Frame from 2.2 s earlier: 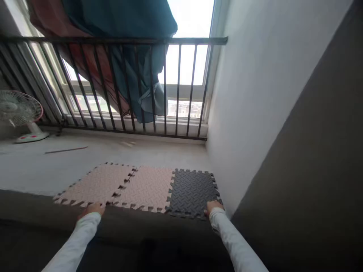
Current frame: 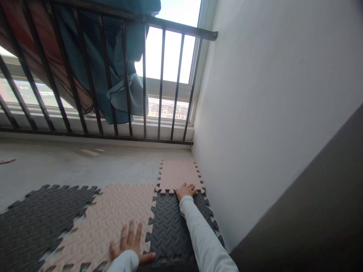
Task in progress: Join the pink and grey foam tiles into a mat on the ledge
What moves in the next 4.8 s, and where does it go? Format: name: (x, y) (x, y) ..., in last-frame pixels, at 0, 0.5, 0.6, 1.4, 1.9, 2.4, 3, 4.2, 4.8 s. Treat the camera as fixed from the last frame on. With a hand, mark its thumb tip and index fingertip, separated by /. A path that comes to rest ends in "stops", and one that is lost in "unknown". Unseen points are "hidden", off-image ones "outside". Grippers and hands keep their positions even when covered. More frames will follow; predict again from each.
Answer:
pink foam tile: (180, 176) (179, 171) stops
right hand: (175, 188)/(186, 183) (175, 182)/(185, 177) (175, 182)/(185, 177) (177, 183)/(178, 182) (171, 187)/(177, 182) (177, 188)/(184, 181) (182, 187)/(190, 182) (165, 189)/(170, 183) (155, 190)/(161, 183)

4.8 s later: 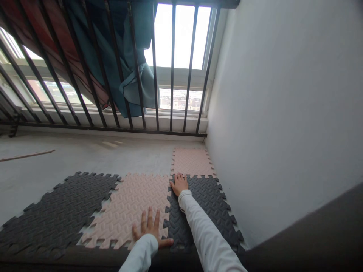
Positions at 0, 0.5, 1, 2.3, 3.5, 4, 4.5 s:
dark grey foam tile: (67, 208) (67, 208) (67, 208) (45, 218) (153, 158) stops
left hand: (169, 240)/(159, 211) (168, 239)/(159, 210) (171, 242)/(158, 211) (67, 250)/(71, 237) (169, 171)/(169, 170) (171, 173)/(171, 172) (171, 174)/(171, 174)
right hand: (170, 181)/(175, 175) (168, 178)/(174, 173) (174, 179)/(178, 174) (196, 201)/(201, 182) unknown

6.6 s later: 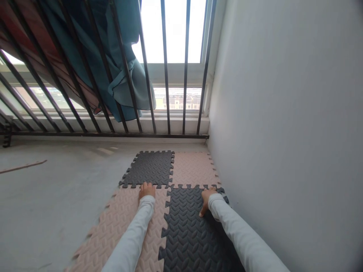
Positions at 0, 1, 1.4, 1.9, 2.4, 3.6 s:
left hand: (153, 186)/(151, 186) (140, 191)/(137, 184) (140, 194)/(133, 185) (145, 200)/(133, 187) stops

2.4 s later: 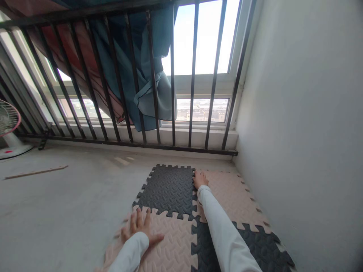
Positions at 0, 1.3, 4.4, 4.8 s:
right hand: (195, 177)/(195, 172) (190, 182)/(193, 176) unknown

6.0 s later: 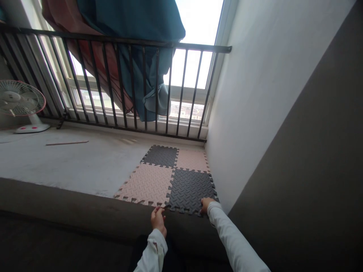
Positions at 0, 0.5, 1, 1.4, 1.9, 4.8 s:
pink foam tile: (192, 159) (192, 159) (192, 159) (192, 159) (192, 159) (181, 185)
pink foam tile: (147, 184) (147, 181) (147, 183) (147, 182) (146, 179) (16, 162)
dark grey foam tile: (161, 156) (161, 156) (161, 156) (161, 156) (161, 156) (136, 178)
dark grey foam tile: (191, 190) (191, 189) (191, 191) (191, 190) (191, 190) (210, 189)
left hand: (163, 209)/(160, 206) (163, 206)/(160, 202) (164, 201)/(162, 202) (165, 198)/(164, 199) (159, 187)/(158, 187) outside
right hand: (202, 214)/(202, 204) (201, 214)/(202, 204) (202, 214)/(202, 203) (201, 214)/(202, 203) (201, 215)/(202, 202) (151, 211)/(151, 193)

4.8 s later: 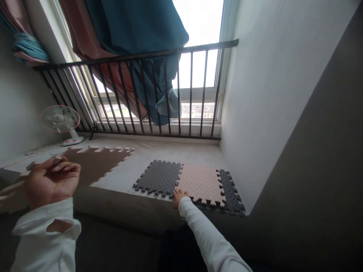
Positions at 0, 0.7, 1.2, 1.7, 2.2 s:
pink foam tile: (200, 184) (198, 183) (199, 183) (199, 182) (195, 172)
pink foam tile: (77, 168) (154, 180) (159, 175) stops
dark grey foam tile: (159, 178) (149, 191) stops
left hand: (59, 161)/(53, 165) (173, 190)/(170, 193) (172, 190)/(172, 192) (173, 198)/(172, 191) (173, 197)/(172, 191)
right hand: (175, 207)/(172, 191) (221, 204)/(222, 194) (220, 194)/(221, 190) (215, 190)/(218, 189) (209, 173)/(209, 171)

